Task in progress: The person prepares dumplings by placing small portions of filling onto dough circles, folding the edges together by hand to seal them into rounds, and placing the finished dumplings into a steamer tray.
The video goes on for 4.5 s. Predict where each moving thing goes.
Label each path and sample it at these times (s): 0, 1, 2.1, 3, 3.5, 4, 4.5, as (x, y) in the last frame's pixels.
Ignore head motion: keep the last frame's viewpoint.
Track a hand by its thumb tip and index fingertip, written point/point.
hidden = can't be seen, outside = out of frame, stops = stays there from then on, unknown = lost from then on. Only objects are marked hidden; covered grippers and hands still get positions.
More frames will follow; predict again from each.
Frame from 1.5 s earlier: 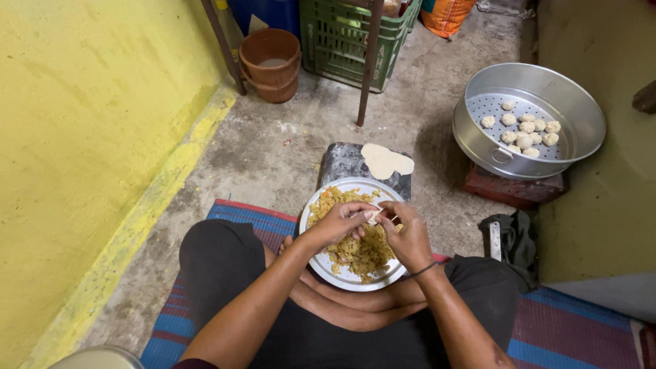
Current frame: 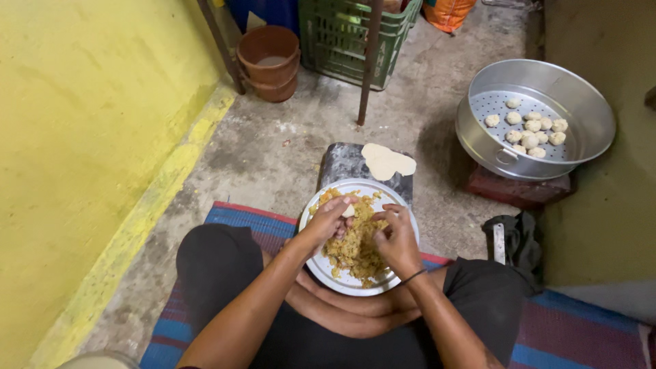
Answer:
round white dumpling: (348, 211) (528, 114) stops
dough wrapper for a dumpling: (382, 166) (382, 166) (386, 163) (383, 162) (392, 194) (404, 207) (400, 213)
flat dough circle: (404, 165) (404, 165) (404, 165) (390, 168) (410, 207) (413, 207) (408, 212)
left hand: (346, 201)/(356, 204) (376, 169)/(369, 152) (387, 141)/(381, 139) (383, 144)/(389, 149) (395, 181)/(390, 173) (398, 207)/(391, 199) (388, 209)/(387, 208)
right hand: (378, 233)/(377, 219) (411, 228)/(408, 218) (403, 223)/(405, 215) (407, 227)/(406, 224) (423, 197)/(420, 188) (405, 202)/(405, 190) (401, 207)/(401, 197)

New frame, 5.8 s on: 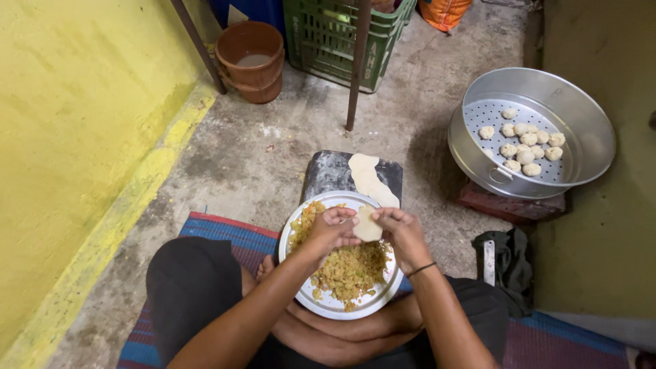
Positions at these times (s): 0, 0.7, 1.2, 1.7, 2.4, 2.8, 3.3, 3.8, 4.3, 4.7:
dough wrapper for a dumpling: (367, 223) (343, 242) (351, 250) (355, 248) (351, 242) (352, 243) (356, 247) (357, 249) (353, 241) (354, 243)
left hand: (357, 218)/(356, 215) (344, 231)/(347, 227) (348, 251)/(355, 240) (355, 251)/(361, 238) (351, 238)/(353, 233) (350, 238)/(355, 232) (354, 249)/(362, 237) stops
right hand: (376, 216)/(372, 214) (371, 283)/(370, 263) (380, 249)/(379, 239) (372, 249)/(368, 235) (383, 275)/(381, 267) (389, 250)/(385, 247) (370, 244)/(369, 240) (370, 246)/(369, 247) (382, 246)/(381, 245) (381, 247)/(381, 248)

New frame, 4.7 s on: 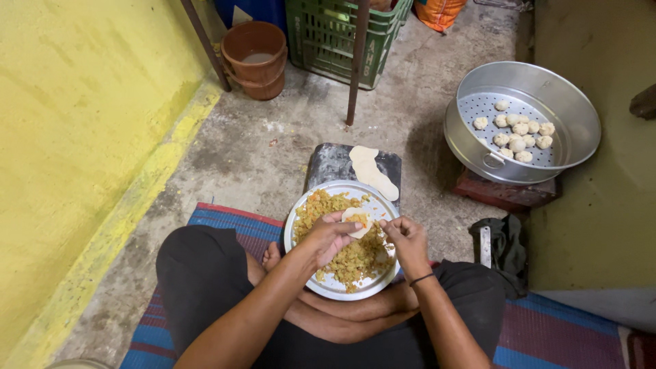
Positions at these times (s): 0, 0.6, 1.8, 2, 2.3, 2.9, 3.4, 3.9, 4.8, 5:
dough wrapper for a dumpling: (357, 222) (360, 225) (361, 227) (360, 229) (360, 232) stops
left hand: (358, 224)/(363, 214) (360, 227)/(365, 215) (361, 224)/(368, 220) (363, 225)/(369, 221) (365, 229)/(371, 226) stops

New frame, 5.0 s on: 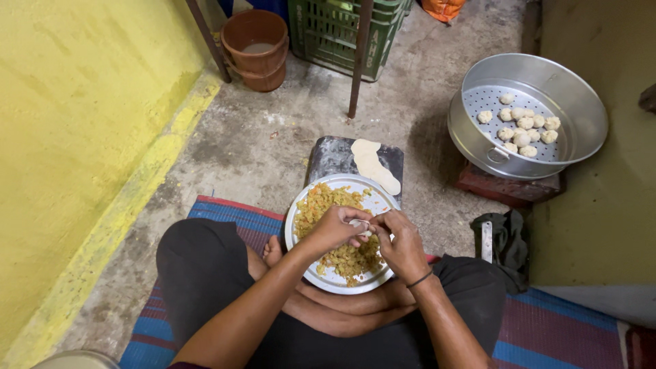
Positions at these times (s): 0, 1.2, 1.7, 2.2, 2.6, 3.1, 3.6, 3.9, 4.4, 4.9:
dough wrapper for a dumpling: (361, 228) (359, 223) (359, 225) (361, 224) (363, 224) (366, 224) (365, 222) (360, 220) (355, 229) (354, 210)
left hand: (366, 224)/(371, 219) (361, 218)/(369, 215) (365, 220)/(371, 218) (365, 217)/(370, 217) (366, 219)/(371, 217) (362, 228)/(371, 216) (363, 218)/(372, 217) (360, 207)/(370, 217) (359, 200)/(361, 234) (357, 196)/(360, 210)
right hand: (376, 227)/(377, 224) (373, 226)/(373, 222) (369, 229)/(373, 225) (369, 228)/(372, 223) (373, 227)/(374, 222) (375, 226)/(377, 223) (373, 224)/(375, 218) (368, 224)/(369, 222) (366, 214)/(377, 219) (381, 222)/(381, 219)

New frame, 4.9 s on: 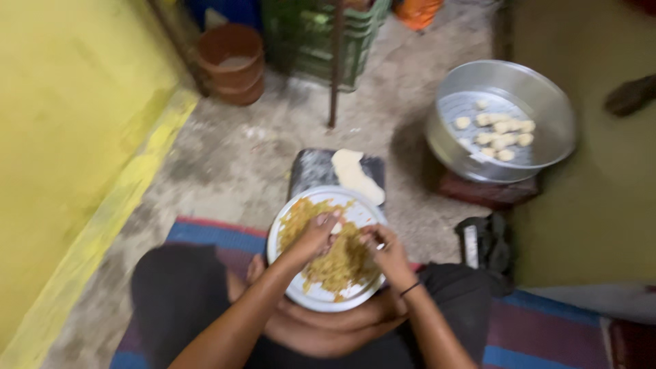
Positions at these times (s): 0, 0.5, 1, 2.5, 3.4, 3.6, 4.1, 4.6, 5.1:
dough wrapper for a dumpling: (336, 227) (481, 123) stops
dough wrapper for a dumpling: (348, 174) (348, 174) (348, 174) (348, 174) (349, 176) (346, 174) (350, 170) (354, 214) (327, 228)
left hand: (337, 214)/(341, 227) (423, 126)/(416, 127) (344, 174)/(339, 158) (348, 158)/(349, 150) (350, 165)/(349, 162) (352, 172)/(349, 169) (352, 159)/(352, 162) (355, 207)/(358, 203) (322, 218)/(327, 215)
right hand: (363, 238)/(363, 235) (382, 237)/(382, 236) (376, 234)/(379, 239) (372, 234)/(373, 237) (369, 237)/(371, 239) (370, 237)/(371, 240) (370, 236)/(372, 239) (371, 212)/(369, 216) (362, 247)/(359, 237)

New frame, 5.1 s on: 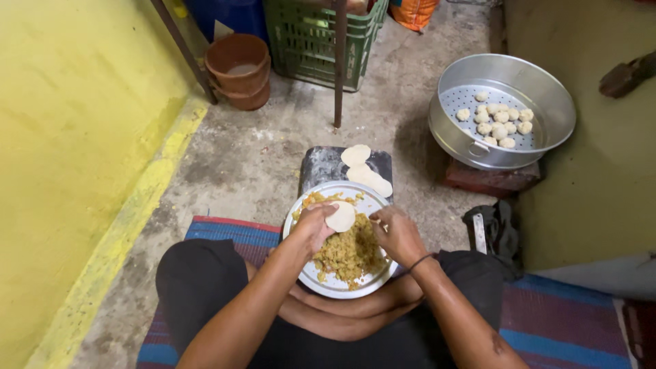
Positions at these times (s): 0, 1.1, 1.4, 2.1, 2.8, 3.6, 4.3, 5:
dough wrapper for a dumpling: (339, 216) (359, 222) (361, 223) (352, 216) (350, 214) (357, 220) stops
left hand: (335, 204)/(339, 202) (355, 226)/(364, 210) (361, 219)/(364, 210) (355, 208)/(355, 202) (354, 208)/(354, 202) (361, 215)/(365, 212) stops
right hand: (375, 228)/(372, 219) (370, 224)/(370, 214) (374, 221)/(372, 214) (379, 226)/(380, 220) (382, 227)/(385, 217) (379, 223)/(378, 218) (373, 219)/(375, 214) (373, 220)/(373, 217)

